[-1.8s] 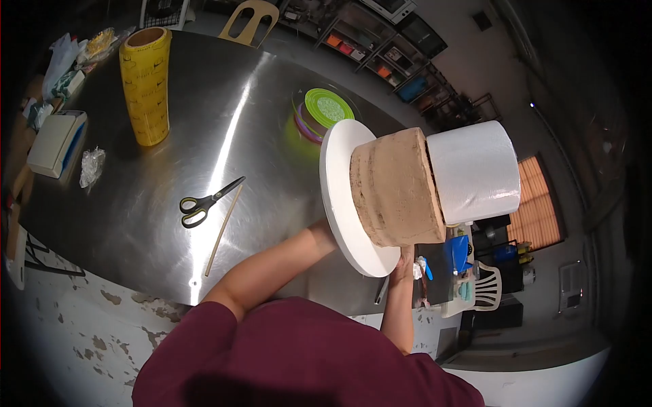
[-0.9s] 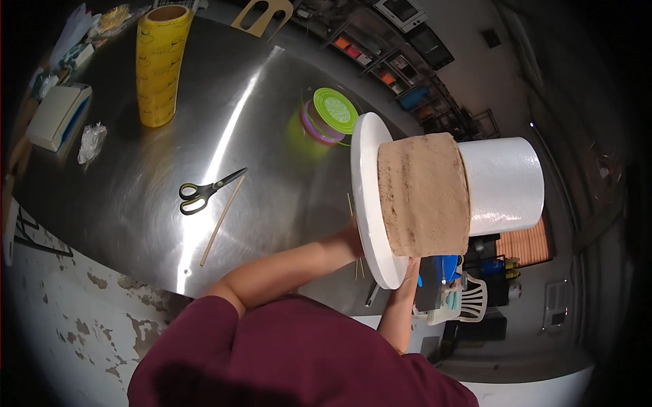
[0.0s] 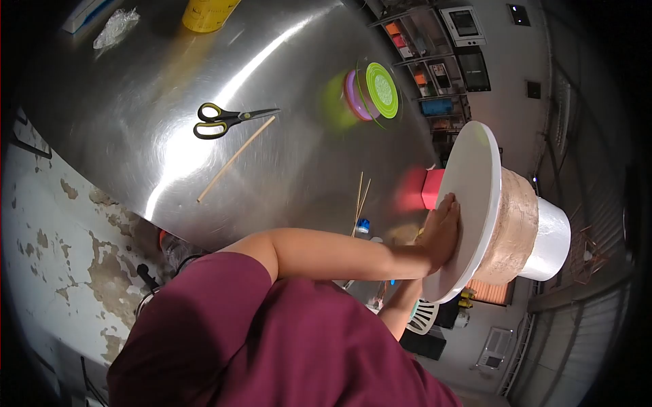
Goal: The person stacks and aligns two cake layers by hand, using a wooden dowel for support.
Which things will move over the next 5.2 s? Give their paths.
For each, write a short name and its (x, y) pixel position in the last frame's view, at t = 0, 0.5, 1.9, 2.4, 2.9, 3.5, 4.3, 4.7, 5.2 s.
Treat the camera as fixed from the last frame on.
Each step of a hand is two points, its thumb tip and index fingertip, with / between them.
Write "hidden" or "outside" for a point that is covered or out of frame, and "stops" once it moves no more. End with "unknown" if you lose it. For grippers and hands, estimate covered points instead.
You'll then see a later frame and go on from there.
two-tier cake on round white board: (497, 222) (496, 228) (484, 228) (482, 232) (492, 237) (497, 228) (432, 193) (418, 193) (357, 181)
left hand: (453, 202)/(453, 194) (463, 227)/(456, 207) (467, 225)/(448, 192) (469, 227)/(453, 206) (454, 222)/(453, 225) (430, 189)/(429, 183) (348, 134)/(351, 141) (335, 138)/(353, 147) (276, 150)/(292, 149)

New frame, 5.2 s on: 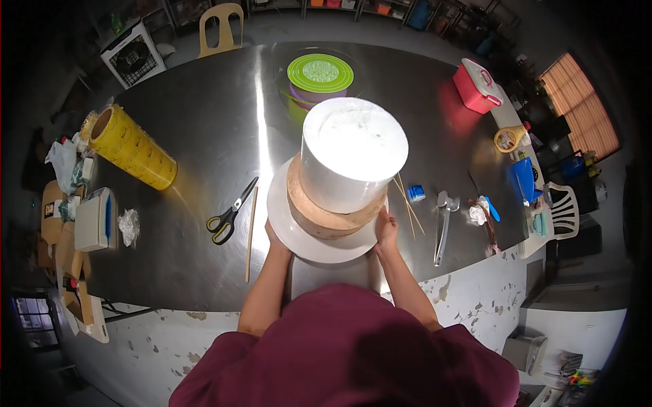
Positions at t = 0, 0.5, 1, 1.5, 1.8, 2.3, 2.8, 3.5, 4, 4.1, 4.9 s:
thick wooden dowel: (251, 234) (251, 234) (251, 234) (251, 234) (251, 234) (251, 226) (189, 150) (325, 71) (337, 71) (337, 72) (336, 81)
metal meat mallet: (444, 226) (444, 226) (444, 226) (444, 226) (444, 226) (444, 219) (468, 224) (466, 241) (462, 235) (462, 234) (461, 226)
left hand: (272, 208)/(284, 196) (271, 203)/(284, 196) (266, 214)/(269, 223) (270, 214)/(266, 215) (269, 215)/(265, 216) (253, 236)/(245, 235) (209, 160)/(208, 152) (336, 94)/(332, 84) (342, 91)/(339, 78) (340, 92)/(340, 79) (338, 97)/(338, 87)
right hand: (383, 206)/(377, 202) (381, 207)/(373, 204) (377, 218)/(376, 224) (383, 209)/(384, 210) (388, 209)/(387, 206) (443, 222)/(455, 220) (459, 223)/(456, 228) (455, 243)/(452, 252) (453, 238)/(450, 246) (452, 236)/(449, 245) (452, 229)/(448, 232)

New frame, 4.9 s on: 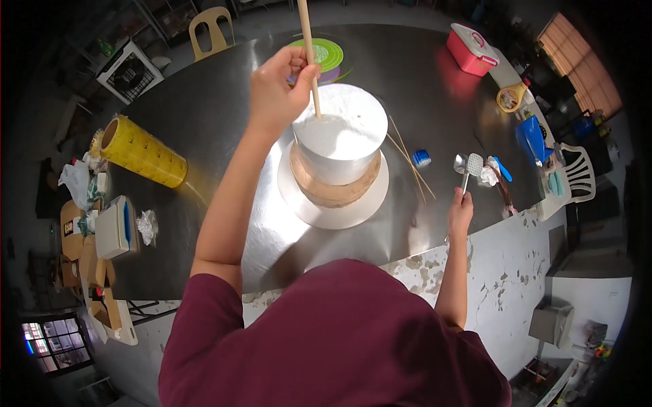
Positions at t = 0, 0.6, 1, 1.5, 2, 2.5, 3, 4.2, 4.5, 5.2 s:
thick wooden dowel: (310, 53) (322, 38) (323, 41) (324, 46) (328, 47) (328, 47) (328, 43) (330, 46) (332, 45) (332, 40)
metal meat mallet: (467, 181) outside hidden hidden outside hidden hidden hidden (547, 9) (576, 57)
left hand: (313, 66)/(311, 57) (319, 67)/(317, 57) (325, 69)/(316, 58) (324, 66)/(318, 56) (326, 66)/(321, 57) (324, 69)/(323, 57) (323, 67)/(322, 55) (330, 67)/(324, 58) stops

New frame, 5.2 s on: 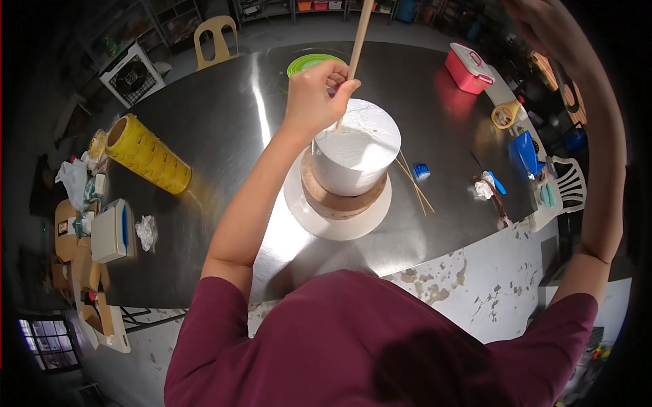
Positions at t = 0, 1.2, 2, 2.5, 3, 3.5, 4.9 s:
thick wooden dowel: (356, 59) (362, 54) (385, 67) (401, 64) (404, 68) (404, 66) (401, 73)
metal meat mallet: (568, 92) (570, 124) (570, 130) (594, 105) (591, 94) (588, 94) hidden
left hand: (356, 84)/(350, 75) (371, 50)/(354, 50) (391, 81)/(389, 74) (399, 87)/(399, 81) (402, 90)/(402, 85) (398, 91)/(398, 86) (403, 92)/(394, 86)
right hand: outside (537, 28)/(539, 53) (542, 41)/(542, 63) unknown

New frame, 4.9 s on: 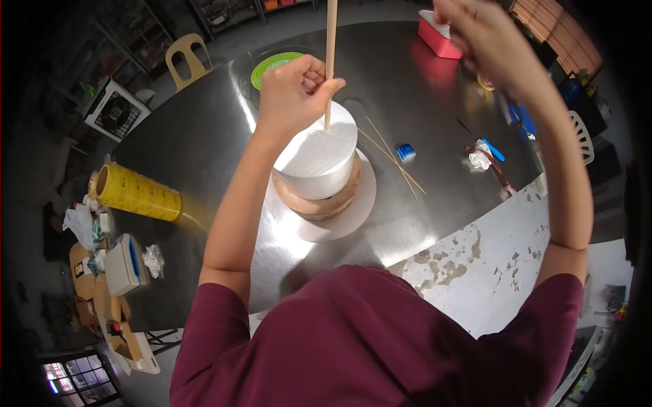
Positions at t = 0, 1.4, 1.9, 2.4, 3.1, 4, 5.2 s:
thick wooden dowel: (330, 61) (300, 59) (237, 240) (246, 255) (247, 251) (245, 251) (239, 247)
left hand: (339, 82)/(326, 78) (266, 72)/(247, 65) (248, 242)/(242, 244) (259, 247)/(255, 246) (255, 246)/(251, 246) (255, 246)/(252, 245) (251, 244)/(245, 240)
right hand: outside/(445, 32) (442, 180)/(448, 180) (302, 140)/(292, 110) (286, 149)/(275, 125) (278, 153)/(272, 125) (280, 153)/(271, 127) unknown

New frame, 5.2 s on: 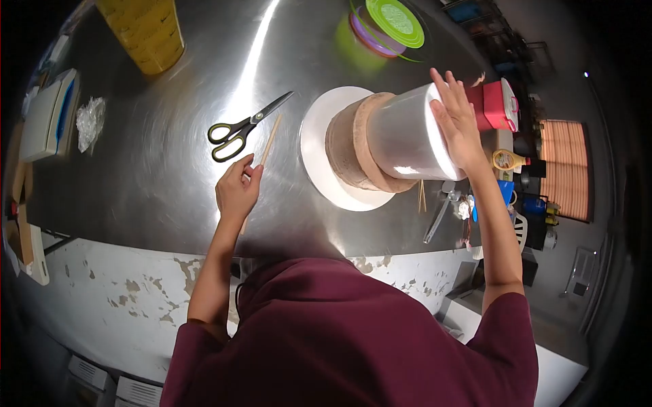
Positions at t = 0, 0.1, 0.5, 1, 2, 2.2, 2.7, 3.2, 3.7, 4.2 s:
thick wooden dowel: (260, 169) (260, 169) (335, 186) stops
left hand: (259, 167)/(251, 156) (259, 168)/(250, 156) (251, 165)/(246, 152) (446, 137)/(456, 106) (435, 143)/(441, 122) (434, 144)/(442, 122) (442, 142)/(447, 120) (466, 161)/(472, 127) (465, 163)/(473, 129) (471, 87)/(448, 44)

